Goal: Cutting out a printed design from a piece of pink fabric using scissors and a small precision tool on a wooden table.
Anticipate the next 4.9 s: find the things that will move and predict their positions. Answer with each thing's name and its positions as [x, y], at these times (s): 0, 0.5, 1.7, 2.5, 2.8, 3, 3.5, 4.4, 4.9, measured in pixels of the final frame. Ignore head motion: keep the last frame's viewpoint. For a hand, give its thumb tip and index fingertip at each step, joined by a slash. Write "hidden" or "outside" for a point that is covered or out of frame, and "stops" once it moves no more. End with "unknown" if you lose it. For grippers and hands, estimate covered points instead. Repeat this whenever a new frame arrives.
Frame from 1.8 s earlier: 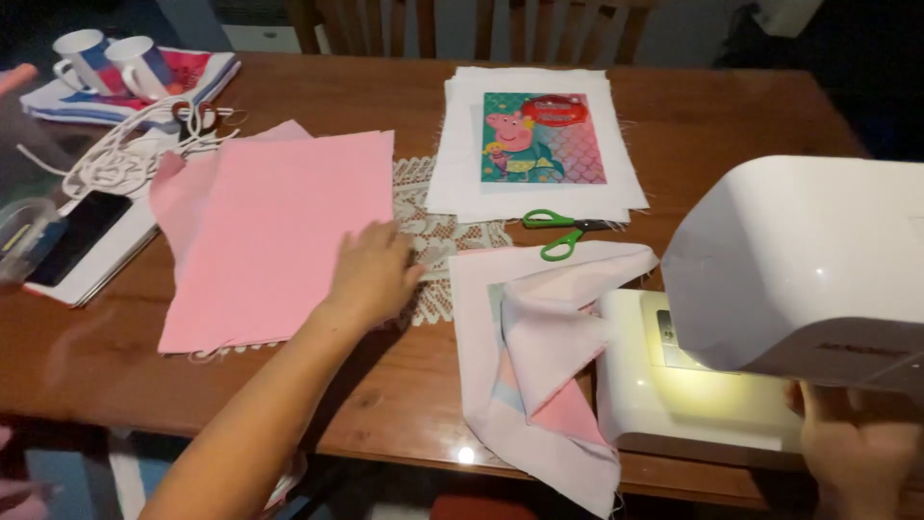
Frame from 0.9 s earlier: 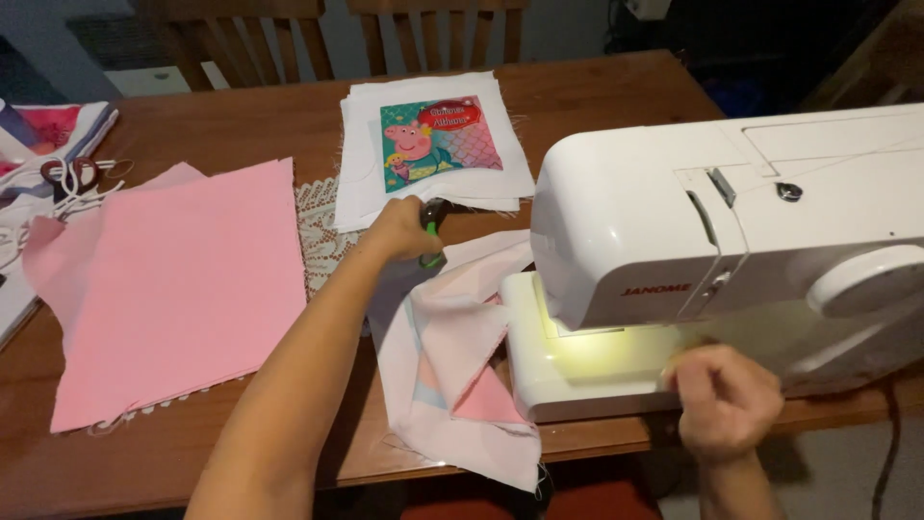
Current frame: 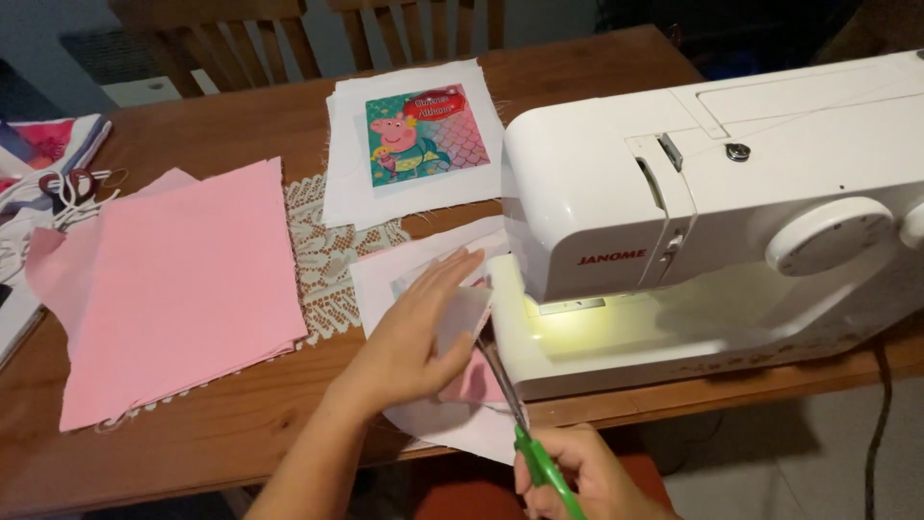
green-handled scissors: [523, 430] [525, 410] [880, 423] [911, 338] outside outside [897, 435] [520, 415] [591, 408]
sewn pink and white fabric piece: [448, 347] [453, 347] [432, 349] [432, 349] [432, 349] [432, 349] [458, 343] [454, 339] [492, 355]
white sewing machine: [729, 224] [729, 224] [744, 220] [641, 224] [705, 209] [754, 220] [608, 257] stops
stack of pink fabric sheets: [180, 289] [180, 289] [180, 289] [180, 289] [180, 289] [180, 289] [180, 289] [189, 278] [221, 236]
left hand: [464, 336]/[481, 260] [476, 341]/[457, 370] [495, 291]/[499, 243] [565, 264]/[565, 242] [624, 282]/[616, 252] [605, 287]/[594, 257] [488, 388]/[501, 342] [258, 294]/[234, 268] [274, 232]/[262, 211]
right hand: [527, 497]/[529, 494] [519, 446]/[534, 484] [823, 372]/[902, 379] [777, 313]/[893, 305] [810, 319]/outside [838, 318]/outside [819, 466]/[840, 398] [502, 421]/[517, 387] [578, 427]/[554, 396]

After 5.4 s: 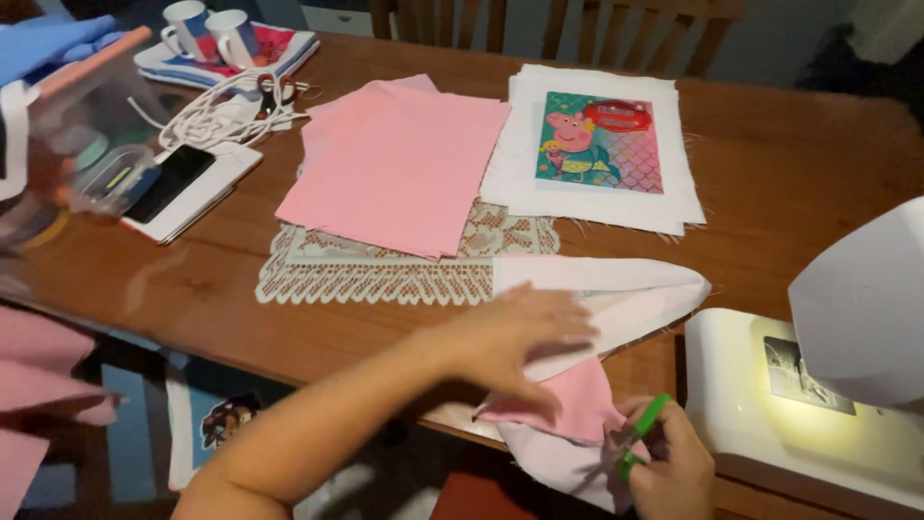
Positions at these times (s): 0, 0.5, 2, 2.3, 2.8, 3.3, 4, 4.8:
green-handled scissors: [632, 441] [640, 366] hidden [528, 192] [606, 272] outside [502, 504] [498, 505]
sewn pink and white fabric piece: [577, 368] [562, 352] [275, 154] [374, 262] [375, 287] [382, 292] [377, 299] [382, 304]
left hand: [552, 392]/[591, 321] [539, 351]/[563, 319] [156, 298]/[202, 262] [422, 374]/[423, 377] [388, 458]/[393, 438] [445, 456]/[453, 460] [447, 467]/[450, 483] [458, 480]/[458, 496]
right hand: [611, 433]/[625, 427] [579, 379]/[621, 355] unknown

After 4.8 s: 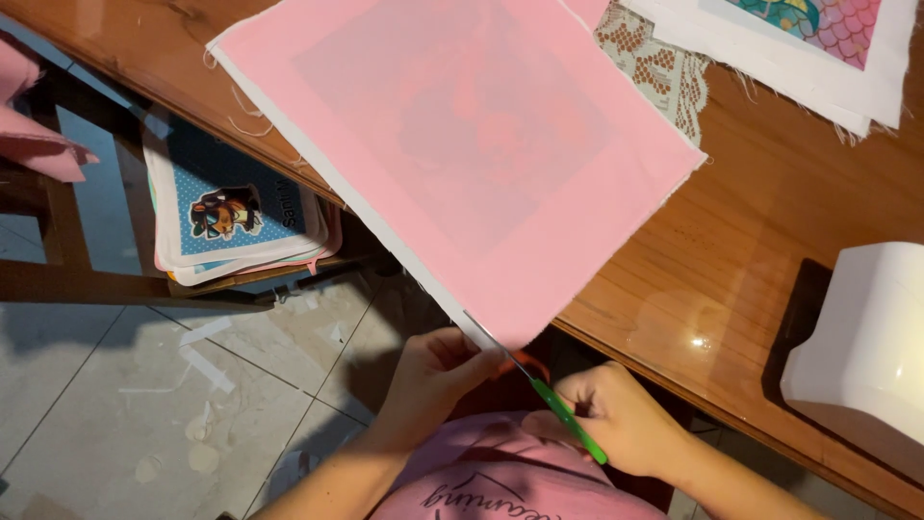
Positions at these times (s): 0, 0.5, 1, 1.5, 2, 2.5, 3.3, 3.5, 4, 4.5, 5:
green-handled scissors: [537, 386] [532, 386] [531, 384] [525, 383] [519, 377] [516, 386] [509, 376] [509, 376] [508, 379] [504, 376] [491, 369]
sewn pink and white fabric piece: [459, 123] [455, 134] [457, 133] [459, 140] [462, 141] [459, 145] [464, 148] [465, 149] [465, 153] [470, 160] [475, 167]
left hand: [502, 353]/[498, 368] [509, 373]/[514, 367] [520, 382]/[520, 384] [518, 384]/[519, 390] [519, 383]/[518, 395] [470, 352]/[473, 347] [482, 359]/[485, 358] [484, 363]/[487, 360] [484, 365]/[489, 358] [493, 368]/[500, 363] [499, 372]/[505, 367]
right hand: [519, 417]/[588, 437] [515, 423]/[585, 437] [512, 427]/[593, 428] [508, 425]/[590, 427] [509, 413]/[580, 423] [506, 427]/[582, 432] [499, 420]/[576, 429] [501, 418]/[574, 430] [497, 416]/[572, 432] [487, 419]/[566, 433] [480, 412]/[545, 430]

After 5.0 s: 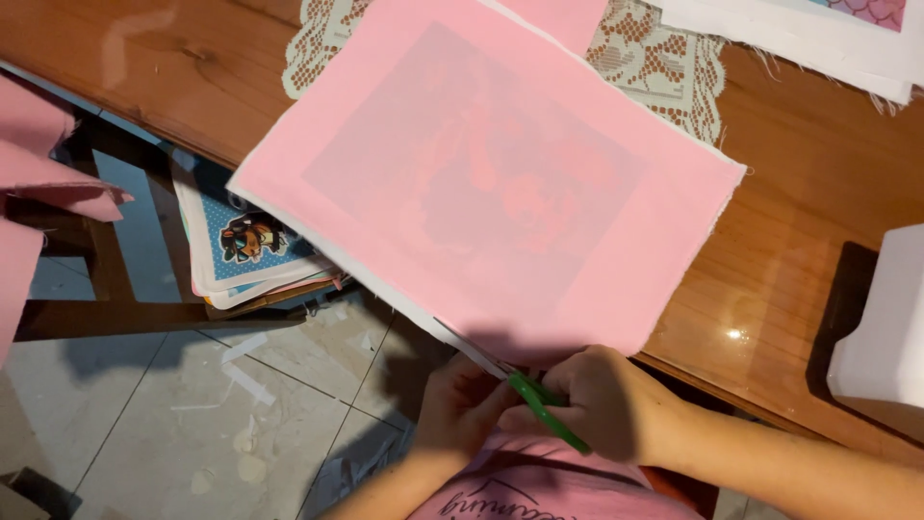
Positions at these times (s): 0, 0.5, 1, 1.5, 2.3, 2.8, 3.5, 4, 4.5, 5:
green-handled scissors: [513, 378] [499, 371] [486, 365] [470, 357] [446, 343] [431, 336] [417, 326] [397, 317] [380, 311] [371, 306]
sewn pink and white fabric piece: [479, 179] [478, 187] [479, 185] [480, 188] [490, 194] [488, 195] stops
left hand: [520, 382]/[526, 375] [523, 385]/[533, 387] [514, 389]/[523, 387] [519, 391]/[520, 394] [520, 396]/[507, 404] [521, 394]/[514, 376] [528, 387]/[516, 384] [535, 385]/[535, 378] [539, 388]/[536, 397] [540, 391]/[537, 399]
right hand: [504, 423]/[571, 438] [488, 418]/[560, 429] [470, 411]/[566, 405] [458, 401]/[542, 401] [434, 389]/[525, 388] [418, 383]/[504, 378] [403, 369]/[441, 366] [383, 358]/[457, 357] [364, 353]/[444, 349] [351, 349]/[436, 341]

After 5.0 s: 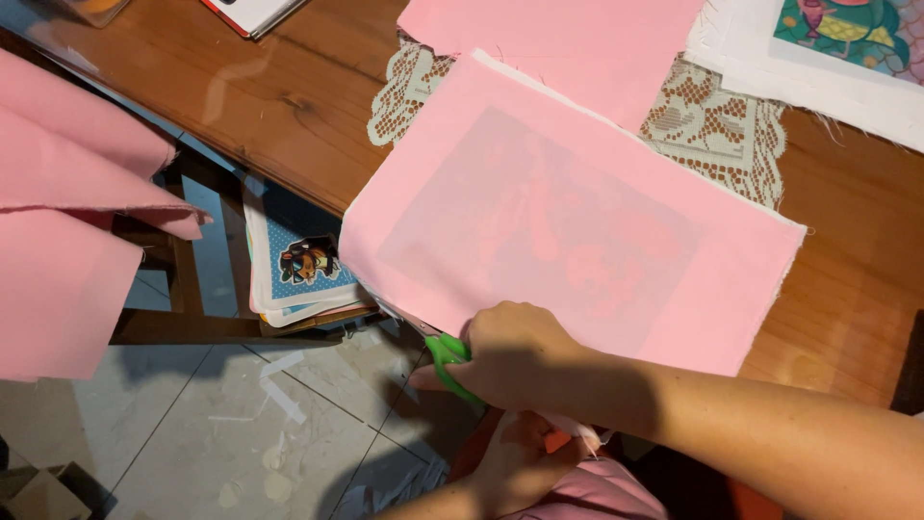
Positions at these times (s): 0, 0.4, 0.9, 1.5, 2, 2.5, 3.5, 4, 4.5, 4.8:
green-handled scissors: [432, 341] [428, 338] [423, 334] [504, 321] [604, 236] [629, 246] [503, 348] [486, 342] [493, 347] [483, 338]
sewn pink and white fabric piece: [543, 246] [544, 245] [546, 247] [559, 238] [590, 264] [634, 277] [629, 269] stops
left hand: [592, 440]/[588, 448] [590, 440]/[588, 445] [588, 441]/[596, 446] [475, 373]/[464, 354] [398, 290]/[441, 287] [427, 300]/[463, 291] [460, 319]/[466, 322] [463, 324]/[470, 327] [459, 323]/[472, 309] [462, 324]/[473, 305]
right hand: [411, 382]/[490, 380] [410, 369]/[487, 376] [406, 370]/[485, 367] [517, 343]/[522, 327] [583, 284]/[611, 221] [636, 311]/[656, 274] [490, 382]/[549, 410] [477, 378]/[538, 390] [486, 383]/[544, 392] [476, 375]/[537, 385]

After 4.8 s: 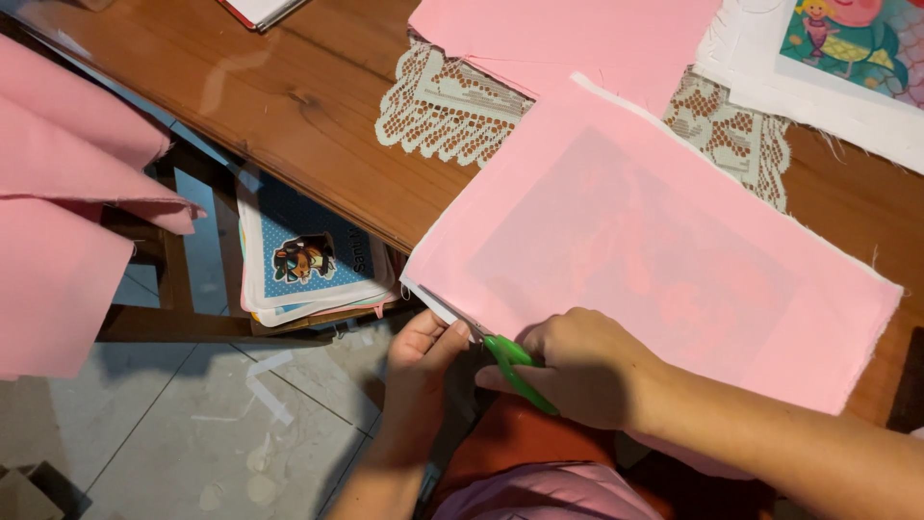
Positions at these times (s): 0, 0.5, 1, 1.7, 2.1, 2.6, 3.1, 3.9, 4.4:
green-handled scissors: [488, 341] [478, 332] [472, 324] [450, 314] [439, 307] [437, 301] [680, 157] [653, 12] outside
sewn pink and white fabric piece: [635, 277] [636, 278] [636, 276] [638, 274] [633, 275] [631, 277] [616, 276] [610, 226] [630, 201]
left hand: [467, 326]/[477, 307] [470, 322]/[478, 309] [476, 320]/[482, 308] [477, 335]/[486, 319] [464, 361]/[479, 320] [476, 345]/[464, 345] [392, 263]/[390, 246] [471, 225]/[443, 198] [454, 293]/[463, 299]
right hand: [480, 379]/[540, 390] [473, 369]/[541, 382] [468, 360]/[532, 373] [450, 347]/[511, 356] [439, 340]/[513, 347] [456, 323]/[498, 330] [690, 204]/[705, 177] [693, 40]/[703, 24] [874, 262]/[797, 302]

